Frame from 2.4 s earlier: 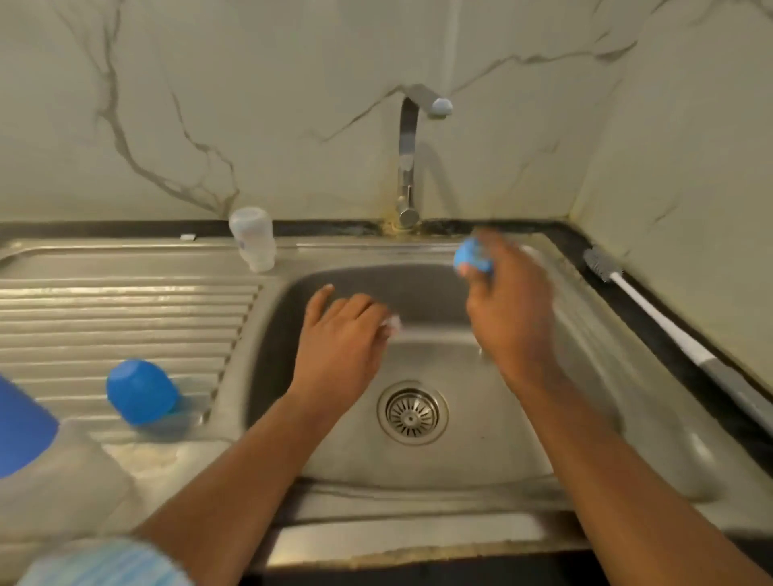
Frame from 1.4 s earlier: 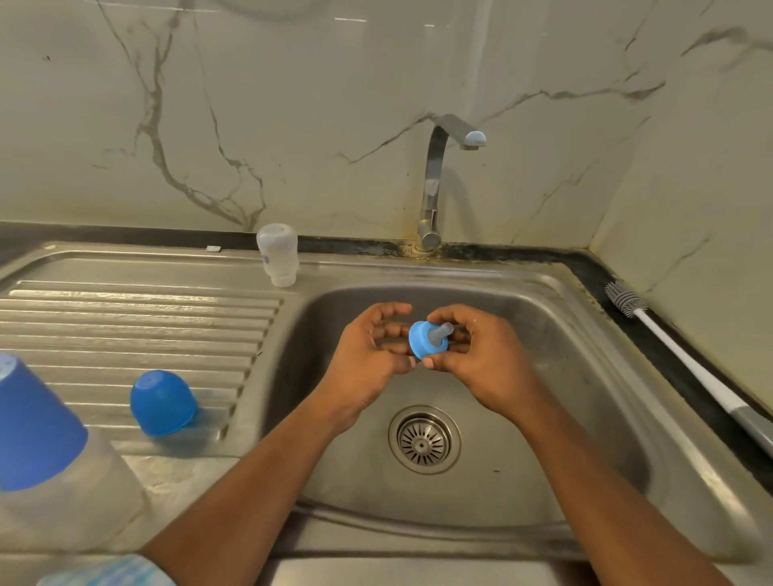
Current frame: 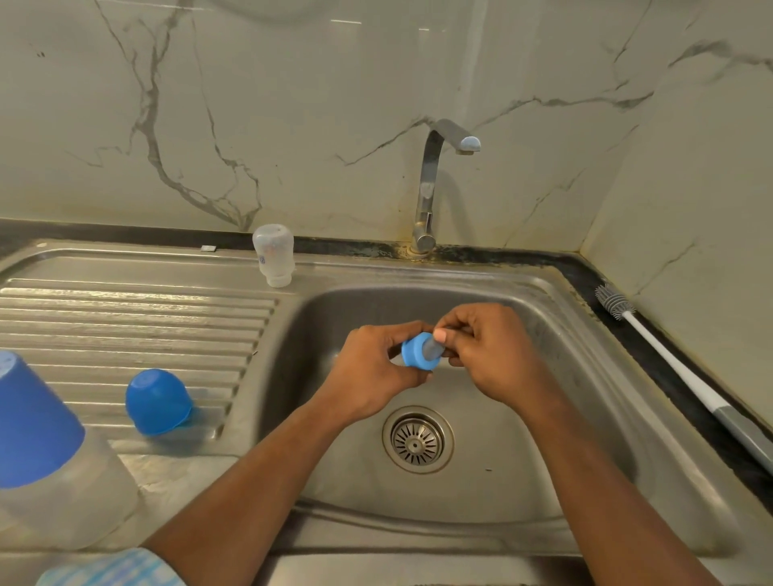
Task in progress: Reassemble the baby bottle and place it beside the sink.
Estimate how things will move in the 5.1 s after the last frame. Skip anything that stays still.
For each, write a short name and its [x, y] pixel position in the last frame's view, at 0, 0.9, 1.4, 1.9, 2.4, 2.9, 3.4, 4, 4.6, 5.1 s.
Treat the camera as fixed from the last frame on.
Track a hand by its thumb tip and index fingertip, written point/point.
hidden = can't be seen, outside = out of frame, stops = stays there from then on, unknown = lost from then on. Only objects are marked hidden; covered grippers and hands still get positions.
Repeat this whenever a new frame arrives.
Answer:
clear silicone bottle nipple: [432, 348] [423, 340] [424, 345] [423, 344] [432, 318] [425, 325] [420, 334] [447, 322] [472, 334] [501, 293]
light blue bottle collar ring: [418, 352] [409, 342] [409, 349] [409, 349] [428, 335] [424, 343] [421, 350] [447, 338] [468, 349] [488, 307]
small clear baby bottle: [274, 254] [274, 254] [274, 254] [274, 254] [274, 254] [274, 254] [274, 240] [369, 312] [394, 369] [386, 328]
left hand: [431, 372]/[441, 338] [426, 365]/[430, 336] [434, 366]/[429, 342] [433, 367]/[424, 333] [438, 381]/[425, 317] [401, 372]/[390, 308] [306, 236]/[235, 217] [392, 320]/[360, 290] [417, 372]/[397, 324] [404, 363]/[377, 326]
right hand: [438, 329]/[432, 333] [432, 324]/[424, 326] [423, 340]/[423, 334] [424, 343]/[433, 307] [414, 347]/[419, 323] [407, 351]/[420, 330] [403, 362]/[417, 341] [430, 345]/[443, 331] [450, 322]/[470, 337] [465, 325]/[486, 335]

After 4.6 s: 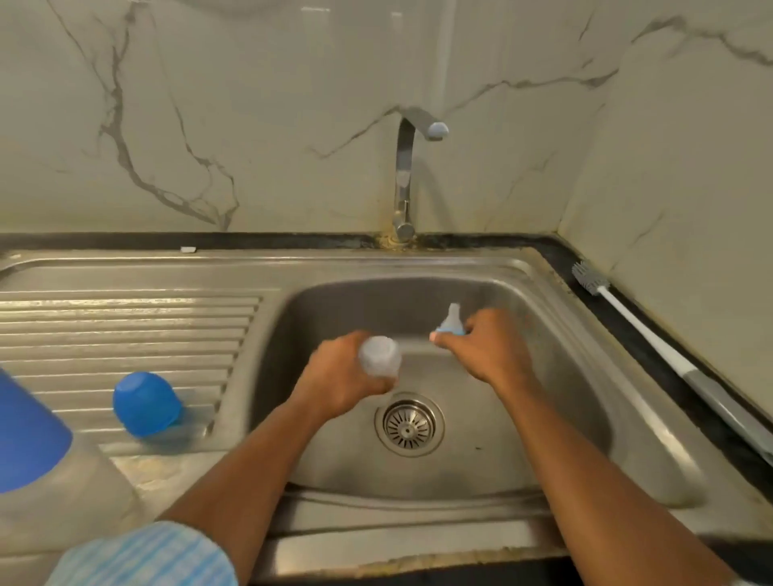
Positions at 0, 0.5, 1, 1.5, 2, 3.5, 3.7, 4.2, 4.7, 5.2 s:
clear silicone bottle nipple: [453, 318] [479, 276] [448, 279] [449, 278] [439, 284] [426, 288] [423, 287] [432, 270] [404, 270] [389, 283]
light blue bottle collar ring: [449, 332] [468, 291] [426, 286] [426, 284] [431, 302] [420, 308] [417, 307] [423, 287] [404, 293] [392, 305]
small clear baby bottle: [379, 356] [369, 316] [373, 303] [389, 308] [416, 333] [413, 338] [413, 340] [411, 321] [403, 330] [396, 343]
blue dome bottle cap: [146, 404] [146, 404] [146, 404] [146, 404] [146, 404] [146, 404] [146, 404] [146, 404] [146, 404] [240, 352]
left hand: [402, 358]/[380, 313] [388, 350]/[360, 316] [366, 296]/[365, 290] [380, 299]/[387, 302] [432, 363]/[421, 324] [427, 363]/[418, 326] [428, 365]/[423, 332] [432, 338]/[405, 305] [382, 363]/[343, 287] [185, 399]/[160, 372]
right hand: [431, 307]/[451, 320] [446, 310]/[467, 318] [420, 293]/[424, 278] [422, 288]/[423, 278] [409, 302]/[435, 299] [419, 314]/[432, 258] [413, 316]/[421, 269] [404, 285]/[436, 256] [387, 340]/[397, 302] [381, 350]/[388, 314]

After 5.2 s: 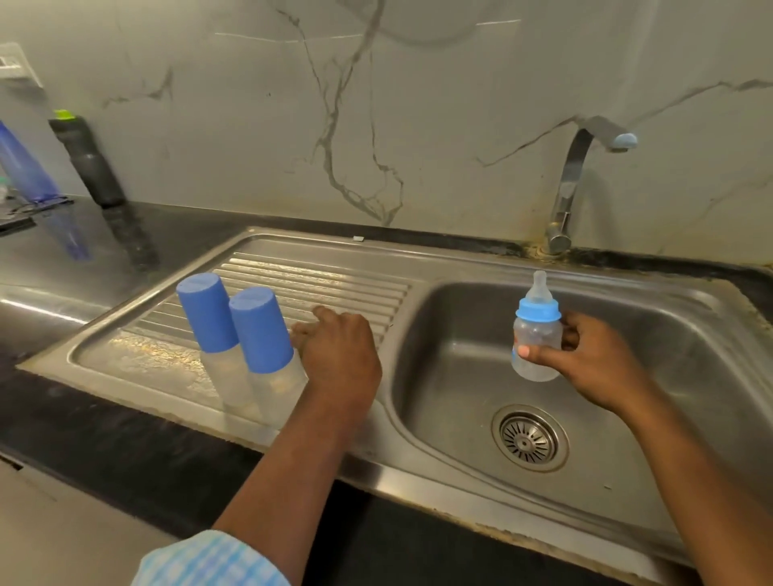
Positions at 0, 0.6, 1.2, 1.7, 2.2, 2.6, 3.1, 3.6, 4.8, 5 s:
clear silicone bottle nipple: [539, 289] [573, 273] [623, 259] [531, 312] hidden hidden hidden hidden hidden hidden
light blue bottle collar ring: [537, 311] [577, 295] [623, 283] [548, 326] [537, 327] [545, 326] [528, 311] [521, 308] [535, 309] [511, 297]
small clear baby bottle: [537, 347] [581, 324] [625, 318] [577, 345] [566, 343] [565, 363] [531, 347] [545, 334] [542, 340] [510, 329]
blue dome bottle cap: [398, 323] [484, 295] [530, 326] [492, 294] [521, 313] [536, 305] [527, 286] [504, 288] [527, 284] [510, 272]
left hand: [351, 350]/[337, 327] [501, 307]/[481, 277] [514, 378]/[515, 353] [496, 291]/[473, 281] [525, 319]/[510, 296] [528, 326]/[529, 288] [508, 300]/[507, 296] [512, 284]/[504, 301] [527, 305]/[519, 292] [509, 294]/[506, 274]
right hand: [519, 351]/[531, 320] [556, 326]/[591, 302] [592, 313]/[631, 292] [551, 363]/[565, 321] [538, 361]/[557, 315] [547, 348]/[547, 342] [532, 346]/[541, 314] [518, 350]/[540, 289] [521, 339]/[535, 300] [497, 341]/[509, 298]

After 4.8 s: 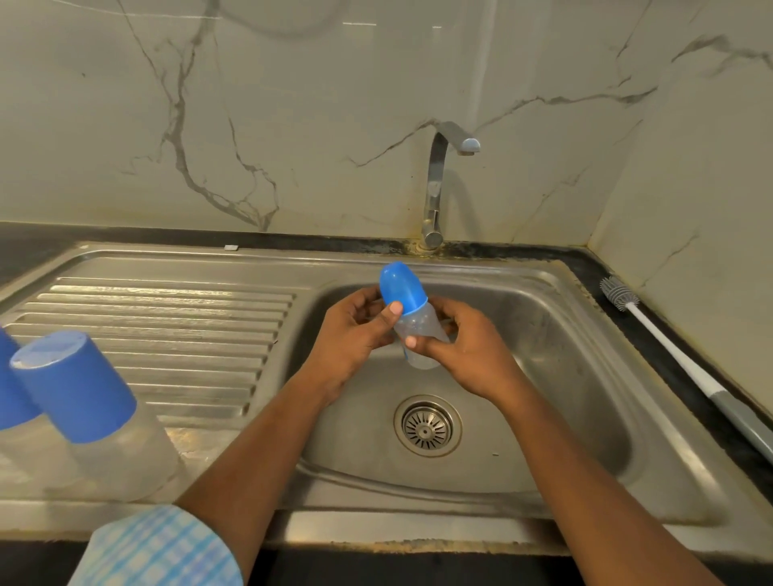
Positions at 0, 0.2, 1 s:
light blue bottle collar ring: [413, 307] [390, 298] [237, 311]
small clear baby bottle: [423, 336] [393, 331] [242, 335]
blue dome bottle cap: [402, 285] [385, 275] [233, 286]
left hand: [405, 305]/[398, 292] [387, 297]/[382, 276] [247, 342]/[245, 319]
right hand: [404, 339]/[414, 298] [382, 344]/[390, 299] [230, 340]/[254, 302]

